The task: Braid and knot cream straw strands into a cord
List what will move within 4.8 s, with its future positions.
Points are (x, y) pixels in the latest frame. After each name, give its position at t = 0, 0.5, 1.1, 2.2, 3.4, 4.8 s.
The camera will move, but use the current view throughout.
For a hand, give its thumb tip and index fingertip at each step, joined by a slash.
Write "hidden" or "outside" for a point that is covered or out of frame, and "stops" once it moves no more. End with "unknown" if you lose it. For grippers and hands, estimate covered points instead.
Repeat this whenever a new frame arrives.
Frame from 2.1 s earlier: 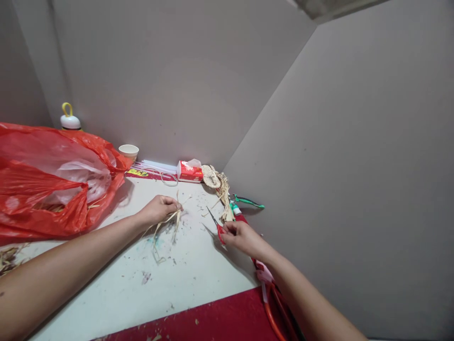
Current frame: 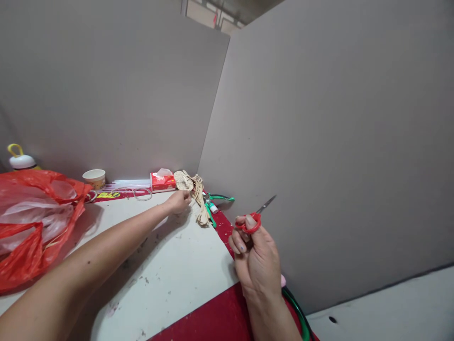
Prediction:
small red-handled scissors: (254, 218) (254, 217) (246, 215) (183, 232) (189, 230) (189, 233)
left hand: (191, 203)/(190, 205) (192, 208)/(192, 209) (191, 201)/(189, 201) (160, 220)/(156, 228) (146, 240)/(147, 246) (143, 247)/(142, 255)
right hand: (246, 217)/(240, 223) (245, 215)/(240, 221) (240, 215)/(235, 221) (186, 226)/(179, 247) (188, 225)/(190, 242) (185, 227)/(192, 242)

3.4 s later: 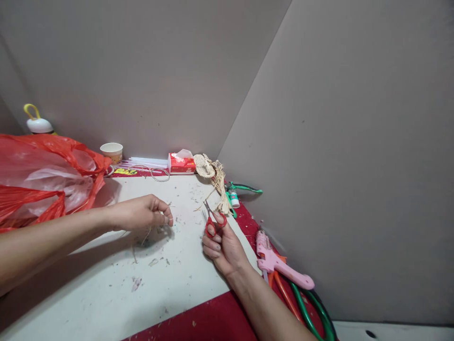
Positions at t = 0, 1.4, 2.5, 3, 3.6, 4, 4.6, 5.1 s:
small red-handled scissors: (213, 217) (213, 220) (193, 190) (197, 201) stops
single thin straw strand: hidden (165, 208) (178, 152) (161, 160) (173, 152) (166, 155) (170, 161) (182, 165)
left hand: (171, 224)/(170, 229) (169, 231)/(166, 238) (183, 154)/(172, 163) (167, 156)/(157, 166) (142, 132)/(134, 156) (133, 127)/(131, 155) (147, 129)/(142, 152) (170, 156)/(160, 168)
right hand: (216, 212)/(215, 231) (212, 214)/(217, 230) (198, 192)/(198, 187) (160, 164)/(159, 171) (199, 159)/(199, 182) (190, 162)/(193, 186) (190, 169)/(197, 193) (199, 170)/(197, 189)

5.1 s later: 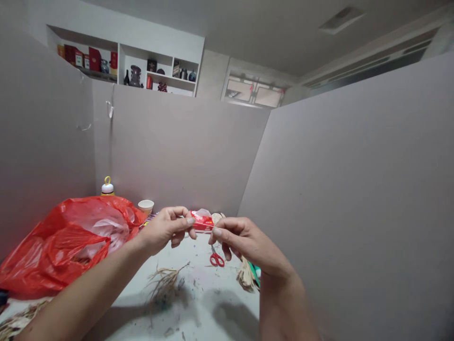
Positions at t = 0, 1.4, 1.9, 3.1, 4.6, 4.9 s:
single thin straw strand: (203, 225) (205, 236) (208, 231) (201, 223) (197, 220) (194, 218)
left hand: (196, 219)/(189, 226) (207, 239)/(203, 242) (205, 232)/(200, 236) (206, 230)/(203, 238) (194, 213)/(185, 227) (190, 210)/(183, 223)
right hand: (213, 230)/(213, 244) (206, 237)/(212, 250) (213, 227)/(217, 242) (204, 218)/(215, 242) (202, 223)/(207, 232) (201, 222)/(211, 232)

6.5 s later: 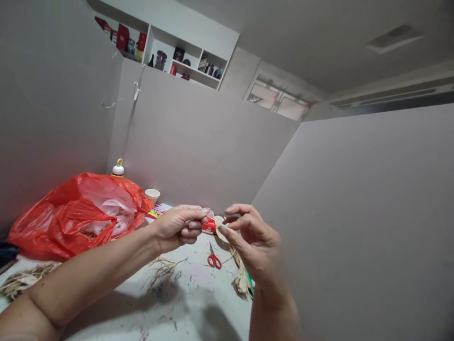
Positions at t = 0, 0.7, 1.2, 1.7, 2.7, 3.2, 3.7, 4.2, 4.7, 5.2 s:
small bundle of cream straw strands: (165, 270) (165, 270) (165, 270) (165, 270) (176, 263) (185, 254) (191, 261) (191, 277) (196, 293) (201, 294)
single thin straw strand: (213, 220) (215, 220) (211, 219) (209, 211) (217, 255) (220, 256) (223, 260) (217, 264) (216, 265) (217, 260)
left hand: (211, 212)/(203, 220) (213, 216)/(206, 223) (210, 213)/(203, 218) (199, 197)/(193, 205) (185, 257)/(185, 257) (213, 253)/(219, 251) (219, 257)/(216, 255) (221, 268)/(213, 264) (220, 272)/(208, 273) (222, 260)/(215, 266)
right hand: (224, 229)/(228, 235) (224, 226)/(234, 233) (220, 226)/(219, 226) (222, 221)/(223, 226) (224, 253)/(227, 258) (226, 258)/(228, 264) (228, 261)/(229, 266) (222, 265)/(221, 268) (217, 260)/(218, 264) (214, 261)/(217, 265)

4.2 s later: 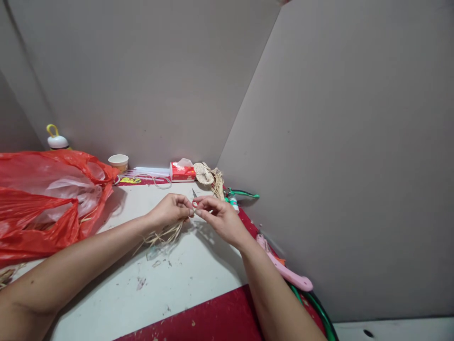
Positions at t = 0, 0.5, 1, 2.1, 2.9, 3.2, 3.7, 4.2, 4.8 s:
small bundle of cream straw strands: (167, 233) (174, 244) (178, 243) (173, 251) (175, 252) (175, 250) (172, 248) (169, 252) (160, 251)
single thin straw strand: (194, 210) (194, 211) (195, 206) (195, 213) (195, 211) (194, 219) (193, 224) (195, 224) (191, 219)
left hand: (198, 213)/(192, 211) (198, 216)/(188, 220) (198, 205)/(194, 212) (195, 221)/(194, 223) (195, 222)/(191, 220) (196, 224)/(191, 222) (194, 224)/(189, 222) (195, 227)/(191, 228) (188, 220)/(188, 225)
right hand: (199, 210)/(198, 213) (195, 206)/(196, 209) (192, 208)/(197, 210) (198, 213)/(195, 214) (198, 219)/(196, 218) (195, 221)/(194, 225) (195, 228)/(198, 233) (195, 225)/(191, 220) (191, 220)/(190, 218)

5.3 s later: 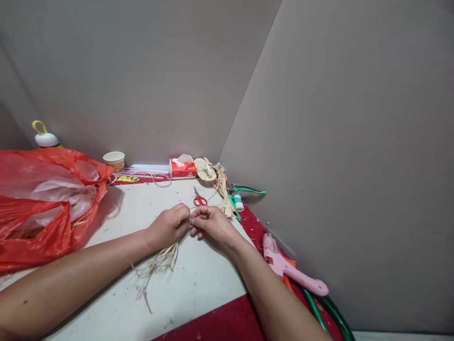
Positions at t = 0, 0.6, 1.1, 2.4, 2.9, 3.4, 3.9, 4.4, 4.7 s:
small bundle of cream straw strands: (162, 258) (165, 247) (174, 247) (153, 247) (157, 252) (155, 245) (155, 238) stops
single thin straw strand: (192, 222) (188, 219) (185, 221) (188, 212) (185, 212) (185, 211) (185, 212) (181, 214) (181, 216)
left hand: (188, 221)/(187, 227) (184, 221)/(180, 219) (186, 215)/(182, 216) (189, 212)/(181, 214) (186, 212)/(180, 213) (179, 202)/(174, 205) (174, 196)/(169, 199) (169, 192)/(166, 196) (170, 193)/(166, 197)
right hand: (190, 221)/(192, 219) (193, 219)/(189, 220) (186, 222)/(188, 224) (191, 212)/(193, 215) (189, 210)/(193, 213) (192, 206)/(193, 203) (198, 202)/(196, 203) (188, 211)/(189, 203) (190, 207)/(191, 205)

